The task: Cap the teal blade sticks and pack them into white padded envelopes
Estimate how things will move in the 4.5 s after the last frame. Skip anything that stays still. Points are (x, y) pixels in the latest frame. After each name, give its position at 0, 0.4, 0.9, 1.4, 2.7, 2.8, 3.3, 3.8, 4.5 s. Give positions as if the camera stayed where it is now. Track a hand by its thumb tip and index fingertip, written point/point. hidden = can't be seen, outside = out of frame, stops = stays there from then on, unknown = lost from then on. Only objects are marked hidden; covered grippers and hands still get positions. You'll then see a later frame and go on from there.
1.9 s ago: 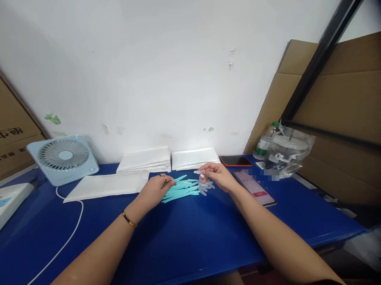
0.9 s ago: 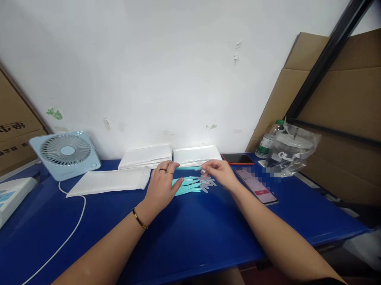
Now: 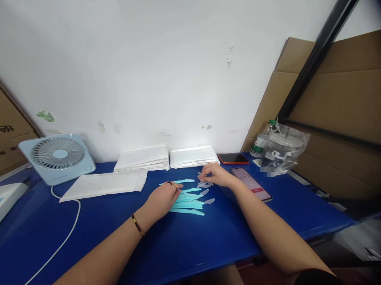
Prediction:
teal blade stick: (186, 191) (184, 191) (183, 191) (181, 188) (180, 185) (180, 185) hidden hidden hidden
clear plastic cap: hidden (203, 186) (203, 187) (202, 184) (192, 183) (192, 183) hidden hidden hidden
teal blade stick: hidden hidden hidden hidden (178, 196) (178, 196) (182, 189) stops
clear plastic cap: hidden hidden hidden hidden (206, 191) (206, 191) (194, 186) stops
left hand: (181, 192)/(184, 190) (176, 192)/(174, 194) (176, 192)/(173, 194) (173, 189)/(171, 192) (172, 192)/(169, 192) (170, 195)/(168, 196) (175, 189)/(173, 191) (176, 191)/(173, 192) (176, 196)/(174, 196)
right hand: (201, 180)/(199, 180) (205, 186)/(203, 186) (207, 187)/(204, 187) (206, 184)/(204, 185) (206, 186)/(204, 185) (208, 190)/(206, 188) (194, 187)/(194, 187) (197, 188)/(195, 186) (214, 190)/(210, 187)

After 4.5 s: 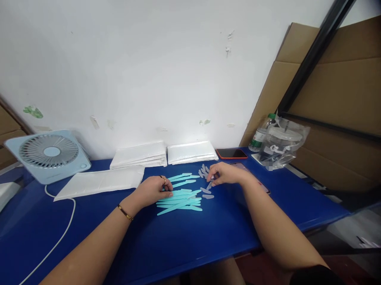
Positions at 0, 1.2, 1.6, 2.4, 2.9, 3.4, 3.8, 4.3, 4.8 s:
teal blade stick: (178, 192) (179, 180) hidden hidden hidden hidden hidden hidden hidden
clear plastic cap: (210, 184) (191, 177) hidden hidden hidden hidden hidden hidden hidden
clear plastic cap: hidden hidden (203, 189) (195, 183) hidden hidden hidden hidden hidden
teal blade stick: hidden hidden hidden hidden (183, 196) (185, 194) (184, 189) (179, 186) hidden
left hand: (173, 192)/(171, 193) (174, 183)/(172, 183) (172, 192)/(169, 194) (172, 187)/(169, 188) (180, 197)/(176, 192) (176, 197)/(176, 199) (176, 192)/(173, 195) (175, 191)/(174, 187) (176, 199)/(174, 199)
right hand: (212, 186)/(208, 183) (193, 179)/(192, 179) (206, 192)/(206, 189) (196, 186)/(196, 186) (203, 189)/(202, 186) (207, 192)/(207, 190) (204, 194)/(204, 191) (204, 174)/(202, 176) (210, 181)/(208, 179)

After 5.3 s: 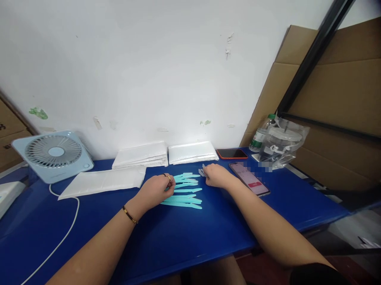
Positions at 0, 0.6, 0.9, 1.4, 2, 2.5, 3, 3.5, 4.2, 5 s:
clear plastic cap: (203, 173) (195, 177) (194, 177) hidden hidden hidden hidden hidden hidden hidden
teal blade stick: (186, 190) (186, 190) (186, 190) (186, 190) (184, 174) (182, 170) (177, 182) hidden hidden hidden
clear plastic cap: hidden hidden hidden (209, 170) (203, 167) (198, 166) hidden hidden hidden hidden
teal blade stick: hidden hidden hidden hidden (179, 196) (179, 196) (179, 196) (183, 192) (180, 177) hidden
clear plastic cap: hidden hidden hidden hidden hidden hidden (201, 172) (201, 174) (193, 174) hidden
left hand: (172, 187)/(172, 190) (172, 182)/(172, 186) (174, 182)/(174, 186) (175, 191)/(175, 189) (172, 177)/(172, 182) (169, 175)/(168, 179) (174, 185)/(175, 182) (177, 190)/(175, 195) (174, 177)/(171, 184) (179, 204)/(178, 202)
right hand: (209, 179)/(208, 178) (197, 179)/(194, 181) (195, 181)/(192, 182) (212, 172)/(209, 172) (206, 167)/(205, 167) (203, 168)/(202, 168) (201, 171)/(200, 171) (204, 175)/(204, 176) (196, 174)/(193, 177) (204, 170)/(203, 171)

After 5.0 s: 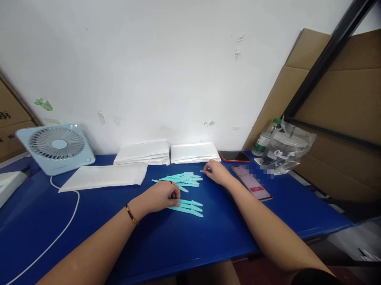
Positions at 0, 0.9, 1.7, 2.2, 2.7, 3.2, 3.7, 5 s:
teal blade stick: (184, 202) (184, 175) hidden hidden hidden hidden hidden hidden
teal blade stick: (184, 206) (184, 206) (183, 200) (183, 176) (181, 182) hidden hidden hidden
clear plastic cap: hidden hidden (209, 167) (199, 174) hidden hidden hidden hidden
teal blade stick: (182, 210) (182, 210) (182, 210) (182, 210) (182, 210) (185, 192) (182, 177) (182, 176)
clear plastic cap: hidden hidden hidden hidden (209, 164) (211, 166) (204, 164) (195, 173)
left hand: (180, 203)/(179, 202) (176, 179)/(174, 181) (179, 196)/(176, 198) (175, 180)/(172, 181) (178, 186)/(178, 183) (181, 195)/(178, 198) (177, 179)/(175, 185) (177, 177)/(176, 182)
right hand: (206, 171)/(205, 172) (199, 174)/(197, 171) (213, 168)/(212, 170) (204, 175)/(203, 176) (210, 165)/(206, 165) (212, 168)/(211, 168) (209, 162)/(209, 162) (196, 169)/(196, 171)

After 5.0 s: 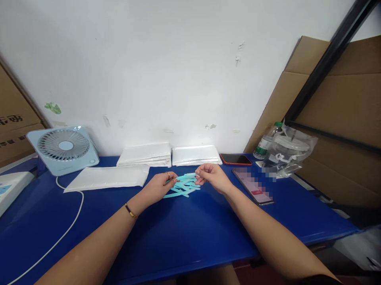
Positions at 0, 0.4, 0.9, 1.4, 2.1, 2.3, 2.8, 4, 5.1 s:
bunch of teal blade sticks: (184, 186) (181, 186) (185, 190) (184, 171) (185, 189) (184, 187) (187, 185) (213, 196) (209, 200)
white padded envelope: (108, 178) (108, 178) (108, 178) (108, 178) (108, 178) (108, 178) (103, 180) (168, 198) (170, 207)
left hand: (178, 179)/(177, 184) (173, 199)/(173, 174) (177, 196)/(179, 192) (191, 174)/(188, 179) (178, 188)/(179, 186) (175, 188)/(174, 186) (137, 184)/(150, 171) (172, 210)/(179, 189) (197, 217)/(193, 191)
right hand: (197, 171)/(197, 174) (191, 196)/(189, 170) (191, 195)/(187, 189) (168, 158)/(171, 153) (189, 194)/(187, 187) (190, 190)/(188, 187) (193, 188)/(193, 188) (223, 196)/(222, 194) (214, 179)/(202, 175)

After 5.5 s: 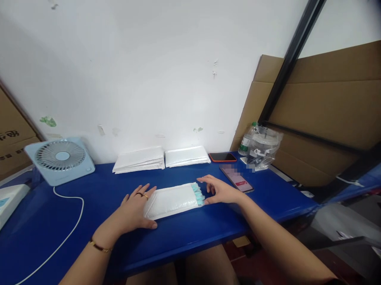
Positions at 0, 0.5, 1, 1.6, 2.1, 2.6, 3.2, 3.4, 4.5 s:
white padded envelope: (171, 201) (171, 198) (169, 194) (167, 190) (146, 149) (140, 153) stops
white padded envelope: (186, 154) (186, 154) (186, 154) (186, 154) (186, 154) (184, 155) (167, 190) (162, 193) (153, 161)
left hand: (156, 225)/(157, 188) (149, 192)/(156, 177) (180, 221)/(182, 219) (172, 207)/(168, 217) (139, 192)/(145, 190) (150, 194)/(152, 191) (165, 191)/(161, 183) (150, 184)/(140, 176) (140, 134)/(138, 127)
right hand: (206, 201)/(198, 179) (198, 216)/(190, 207) (196, 206)/(193, 207) (182, 208)/(178, 205) (168, 147)/(169, 151) (188, 160)/(182, 153) (189, 189)/(178, 183) (190, 199)/(176, 182) (184, 201)/(178, 181)

